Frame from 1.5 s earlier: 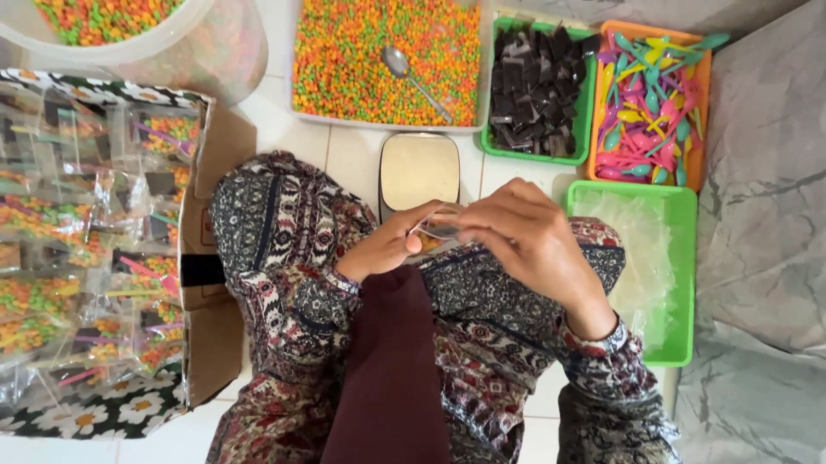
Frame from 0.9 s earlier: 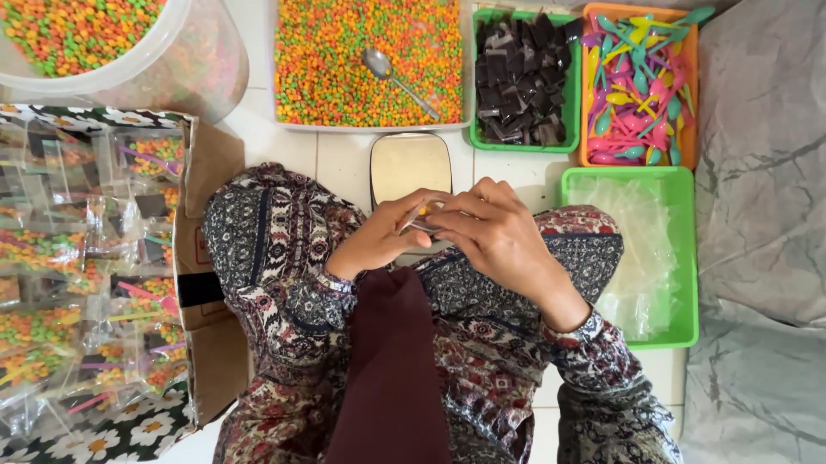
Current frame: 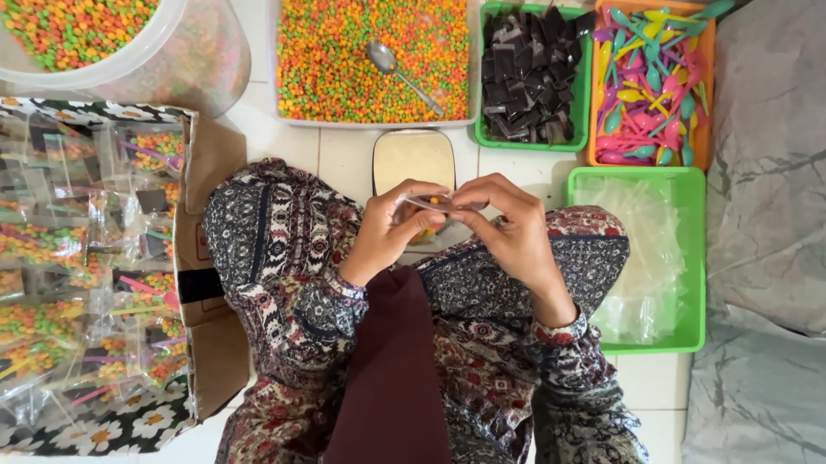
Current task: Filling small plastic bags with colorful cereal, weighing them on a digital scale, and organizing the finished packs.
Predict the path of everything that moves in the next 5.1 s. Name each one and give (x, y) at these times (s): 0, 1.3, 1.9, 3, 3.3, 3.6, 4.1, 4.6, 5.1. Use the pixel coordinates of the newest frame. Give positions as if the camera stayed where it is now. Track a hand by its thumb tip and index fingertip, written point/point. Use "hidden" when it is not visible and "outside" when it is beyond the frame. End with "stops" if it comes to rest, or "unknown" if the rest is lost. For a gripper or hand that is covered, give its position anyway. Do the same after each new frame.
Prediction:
clear bag of cereal with sachet and spoon: (430, 219) (434, 244) (431, 249) outside outside outside outside hidden hidden
left hand: (441, 220)/(445, 191) (430, 218)/(433, 202) (434, 218)/(435, 206) outside outside outside outside (273, 167)/(233, 143) (299, 164)/(267, 147)
right hand: (451, 214)/(448, 200) (444, 214)/(452, 193) (445, 218)/(458, 199) (514, 173)/(517, 165) (509, 175)/(512, 166) (503, 175)/(508, 164) (517, 169)/(523, 169) (564, 151)/(556, 148) (689, 231)/(708, 229)

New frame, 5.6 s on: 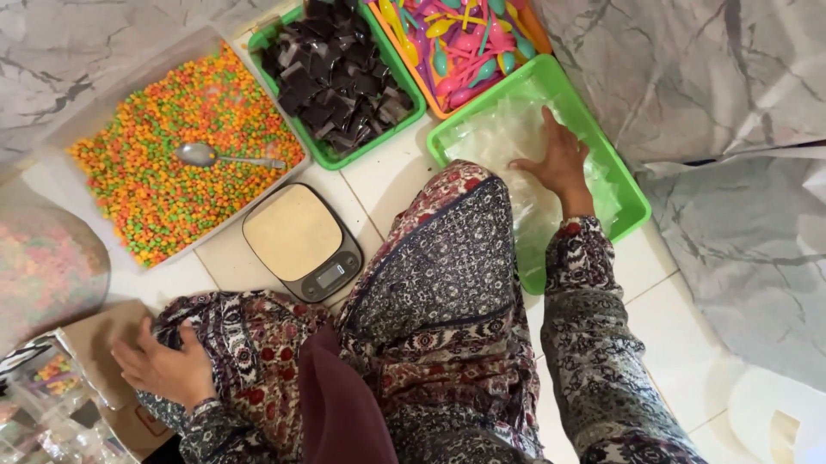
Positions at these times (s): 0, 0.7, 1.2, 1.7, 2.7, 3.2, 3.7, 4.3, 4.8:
small clear zip bag: hidden (357, 201) (290, 238) (308, 247) (317, 266) (320, 251) (323, 220) (370, 124) (384, 105)
left hand: (183, 323)/(145, 322) (317, 244)/(302, 187) (307, 232)/(262, 212) (305, 234)/(287, 220) (320, 285)/(322, 225) (346, 262)/(327, 225) (354, 232)/(339, 199) (401, 129)/(378, 99) (414, 112)/(391, 76)
right hand: (507, 165)/(545, 107) (387, 187)/(373, 180) (339, 245)/(336, 199) (317, 260)/(316, 238) (320, 323)/(309, 287) (334, 295)/(309, 251) (328, 225)/(316, 221) (435, 80)/(438, 77) (439, 61)/(445, 59)

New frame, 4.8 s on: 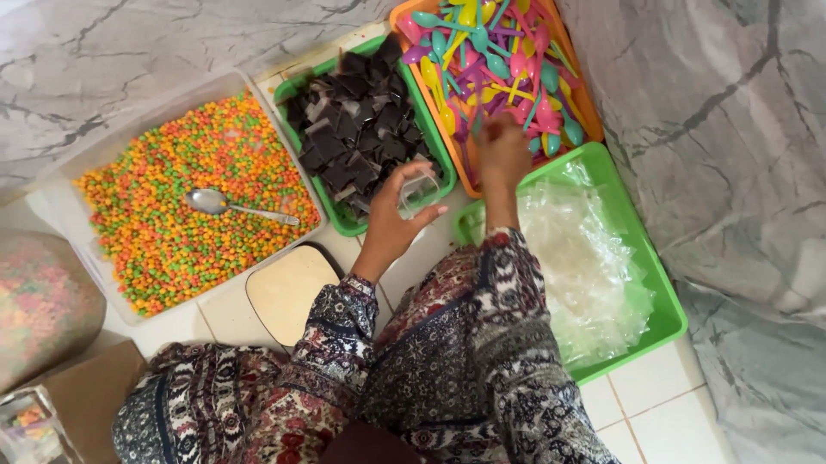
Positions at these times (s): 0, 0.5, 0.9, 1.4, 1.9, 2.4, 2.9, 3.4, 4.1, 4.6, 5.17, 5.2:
small clear zip bag: (417, 193) (315, 278) (295, 397) (252, 437) (236, 409) (102, 389) (65, 335) (88, 315) (109, 275) (92, 294) (100, 288) (100, 286)
small purple plastic spoon: (479, 113) (355, 239) (291, 409) (255, 442) (238, 413) (105, 392) (97, 353) (89, 317) (90, 305) (91, 296) (98, 289) (99, 288)
metal spoon: (235, 208) (235, 208) (235, 208) (235, 208) (235, 208) (235, 208) (236, 196) (193, 221) (127, 225) (146, 232) (203, 225) (200, 218)
left hand: (448, 206)/(428, 163) (347, 293)/(320, 246) (329, 410)/(313, 350) (292, 453)/(252, 388) (268, 411)/(231, 380) (133, 374)/(88, 360) (94, 306)/(25, 307) (116, 294)/(56, 291) (140, 264)/(54, 260) (112, 276)/(52, 271) (126, 273)/(61, 264) (127, 272)/(61, 263)
right hand: (481, 128)/(488, 126) (395, 243)/(389, 234) (313, 397)/(300, 400) (259, 422)/(240, 419) (279, 368)/(283, 344) (268, 251)/(262, 238) (278, 216)/(275, 207) (194, 214)/(189, 204) (122, 198)/(107, 159) (168, 214)/(140, 202) (210, 201)/(209, 182) (207, 194)/(207, 174)

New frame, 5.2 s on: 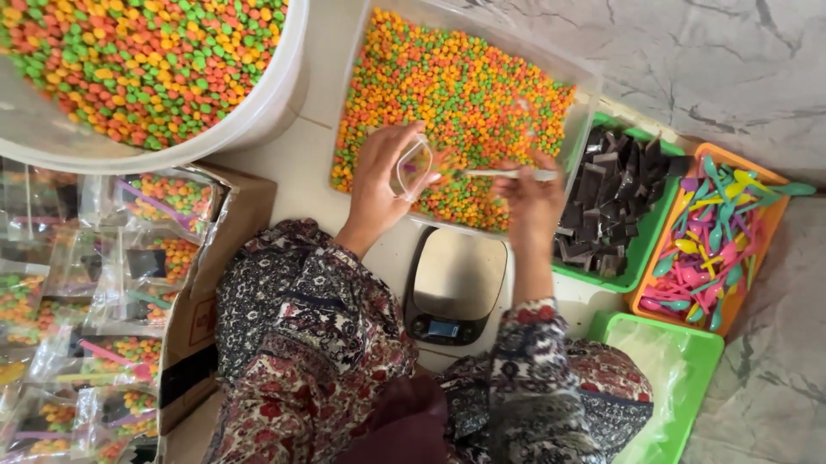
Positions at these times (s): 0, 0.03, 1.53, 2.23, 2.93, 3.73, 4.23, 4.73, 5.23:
small clear zip bag: (413, 168) (414, 166) (413, 158) (421, 162) (426, 165) (490, 152) (488, 173) (536, 309) (539, 304)
small purple plastic spoon: (410, 168) (412, 167) (414, 159) (422, 160) hidden hidden hidden hidden (552, 319)
metal spoon: (487, 173) (500, 170) (520, 154) (531, 171) (504, 189) (577, 173) (477, 150) stops
left hand: (440, 173)/(419, 125) (440, 173)/(420, 124) (444, 170)/(412, 111) (451, 174)/(421, 112) (456, 170)/(435, 118) (507, 162)/(514, 109) (517, 202)/(518, 160) (567, 381)/(564, 268) (362, 292)/(348, 255)
right hand: (527, 168)/(537, 152) (540, 166)/(552, 149) (573, 158)/(588, 136) (572, 209)/(587, 194) (563, 192)/(564, 173) (655, 212)/(666, 193) (554, 210)/(556, 190) (568, 300)/(578, 299) (589, 309)/(595, 305)

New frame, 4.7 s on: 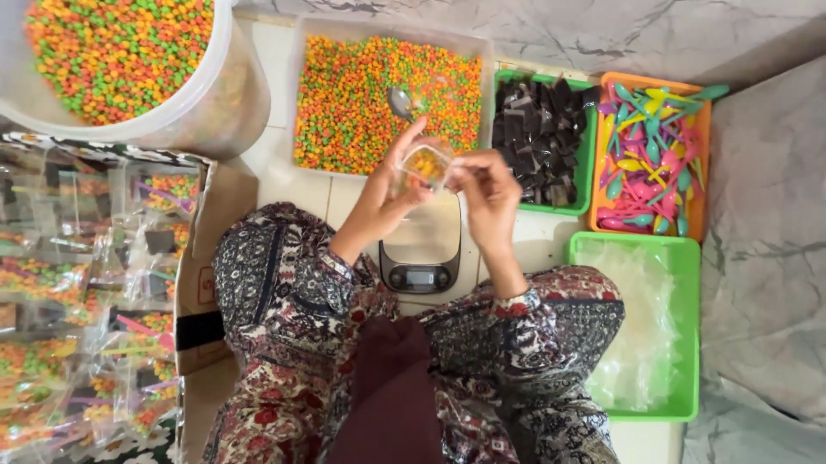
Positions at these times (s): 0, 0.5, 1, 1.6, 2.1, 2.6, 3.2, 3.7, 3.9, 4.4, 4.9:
small clear zip bag: (423, 170) (470, 209) (434, 224) (428, 233) (428, 233) (428, 233) (428, 233) (436, 237) (447, 225) (453, 207) (491, 189)
small purple plastic spoon: hidden (475, 212) (444, 218) (434, 232) (434, 232) (434, 232) (434, 232) (443, 240) hidden hidden hidden
left hand: (434, 192)/(423, 123) (319, 222)/(303, 195) (346, 239)/(335, 209) (347, 242)/(338, 213) (346, 237)/(335, 208) (347, 237)/(336, 210) (349, 241)/(340, 212) (439, 257)/(419, 198) (476, 251)/(476, 204) (492, 213)/(485, 191) (526, 190)/(517, 162)
right hand: (457, 169)/(459, 160) (513, 205)/(517, 200) (478, 222)/(485, 206) (471, 219)/(467, 203) (496, 217)/(500, 204) (495, 216)/(498, 204) (466, 204)/(471, 195) (449, 230)/(450, 224) (477, 226)/(473, 222) (567, 163)/(572, 154) (539, 118)/(541, 112)

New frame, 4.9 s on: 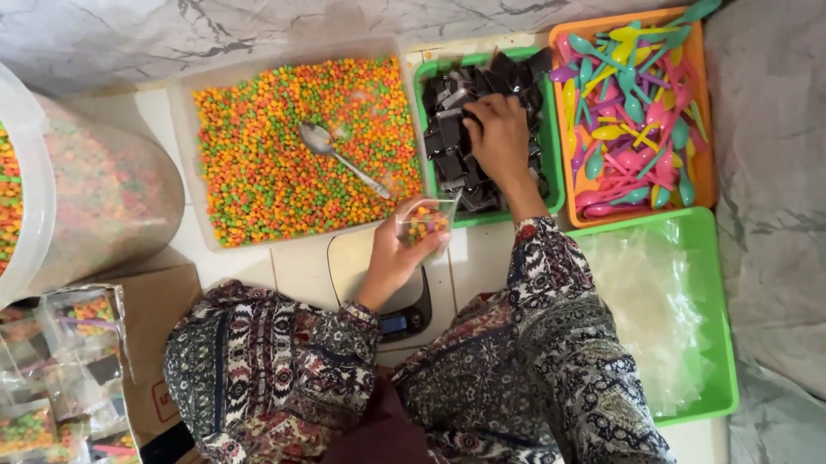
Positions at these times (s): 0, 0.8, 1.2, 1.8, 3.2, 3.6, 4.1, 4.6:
small clear zip bag: (426, 223) (435, 217) (436, 267) (420, 354) (410, 374) (401, 385) stops
dark chocolate sachet: hidden (455, 120) (471, 268) (402, 424) (394, 415) (387, 425) (358, 438) (356, 440)
left hand: (450, 237)/(435, 200) (451, 230)/(447, 203) (452, 306)/(447, 266) (418, 400)/(427, 352) (399, 414)/(421, 393) (375, 417)/(395, 400) (389, 437)/(390, 428) (388, 435)/(385, 427)
right hand: (467, 119)/(467, 110) (464, 119)/(462, 123) (492, 260)/(489, 257) (420, 408)/(413, 410) (440, 428)/(389, 428) (420, 426)/(416, 408) (401, 422)/(404, 416) (390, 427)/(395, 423)

